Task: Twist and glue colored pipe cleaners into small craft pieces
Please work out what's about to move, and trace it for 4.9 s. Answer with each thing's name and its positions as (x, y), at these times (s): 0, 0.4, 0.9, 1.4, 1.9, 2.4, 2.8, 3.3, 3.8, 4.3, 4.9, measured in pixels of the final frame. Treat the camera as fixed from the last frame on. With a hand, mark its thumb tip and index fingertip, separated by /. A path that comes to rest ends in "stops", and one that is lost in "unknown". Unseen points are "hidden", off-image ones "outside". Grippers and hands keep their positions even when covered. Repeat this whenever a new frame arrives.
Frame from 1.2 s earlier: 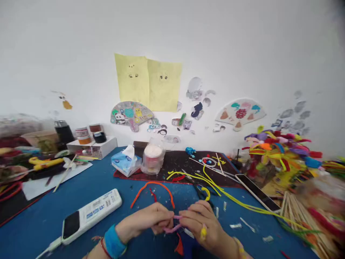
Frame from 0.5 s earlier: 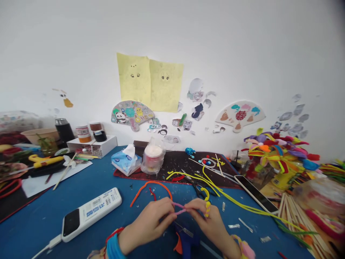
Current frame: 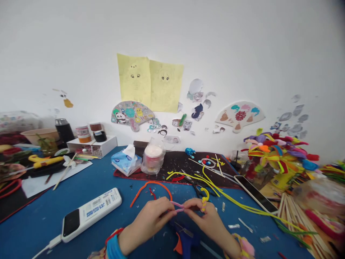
left hand: (175, 213)/(174, 216) (174, 214)/(173, 217) (172, 211)/(175, 210) (170, 210)/(175, 208) (171, 211)/(175, 209) (169, 211)/(177, 208) (169, 212)/(178, 209) stops
right hand: (185, 210)/(182, 209) (186, 212)/(186, 214) (188, 210)/(188, 204) (191, 206)/(191, 200) (191, 206)/(192, 201) (190, 205)/(193, 202) (190, 205)/(193, 203) stops

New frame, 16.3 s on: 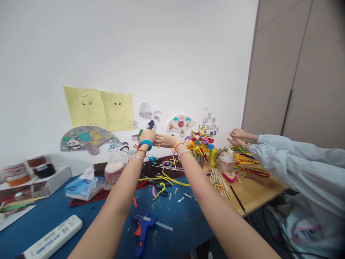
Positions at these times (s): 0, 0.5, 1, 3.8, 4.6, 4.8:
right hand: (158, 143)/(151, 145) (191, 135)/(181, 133) (210, 154)/(210, 152) (131, 170)/(127, 162) (169, 165)/(167, 162) (167, 165)/(166, 162)

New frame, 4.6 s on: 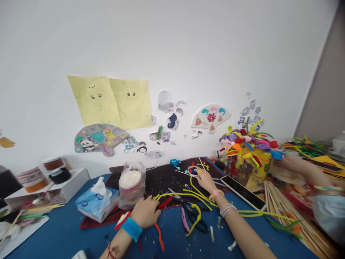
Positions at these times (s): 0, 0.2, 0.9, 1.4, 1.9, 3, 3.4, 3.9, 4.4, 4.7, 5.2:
light blue pom-pom: hidden hidden hidden hidden (160, 190) (168, 196) (169, 190) (169, 189) (166, 190) (160, 182) (164, 188)
left hand: (160, 210)/(161, 206) (158, 210)/(158, 208) (162, 193)/(165, 182) (158, 179)/(160, 177) (159, 190)/(161, 187) (166, 198)/(172, 194) (165, 193)/(170, 186) (165, 192)/(170, 184) (163, 193)/(169, 186) (159, 186)/(159, 181) (163, 193)/(161, 188)
right hand: (199, 175)/(195, 169) (196, 174)/(194, 169) (185, 166)/(182, 164) (161, 188)/(154, 184) (164, 191)/(166, 196) (169, 190)/(174, 195) (171, 189)/(173, 192) (171, 189)/(172, 192) (169, 192)/(170, 195) (161, 191)/(157, 193) (163, 182)/(163, 188)

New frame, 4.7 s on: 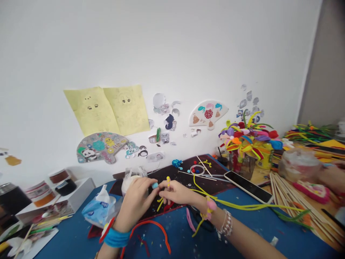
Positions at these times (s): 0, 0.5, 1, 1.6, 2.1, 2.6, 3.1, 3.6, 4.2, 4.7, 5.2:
light blue pom-pom: (155, 186) (161, 191) (169, 184) (180, 175) stops
red pom-pom: (194, 170) (194, 170) (194, 170) (192, 170) (180, 175) (152, 188) (151, 198) (158, 202) (156, 194) (159, 195) (154, 188)
left hand: (158, 189)/(158, 185) (163, 196)/(162, 191) (155, 213)/(152, 215) (157, 222)/(152, 215) (158, 210)/(155, 207) (156, 190)/(160, 186) (154, 196)/(155, 198) (160, 204)/(162, 202) (158, 195)/(162, 191) (161, 195)/(163, 194) (155, 190)/(158, 186)
right hand: (161, 194)/(158, 196) (163, 185)/(164, 191) (201, 164)/(200, 165) (191, 165)/(192, 164) (177, 172)/(177, 172) (157, 186)/(159, 184) (165, 189)/(161, 189) (162, 193)/(160, 195) (161, 193)/(156, 184) (164, 194)/(156, 179) (157, 185)/(157, 193)

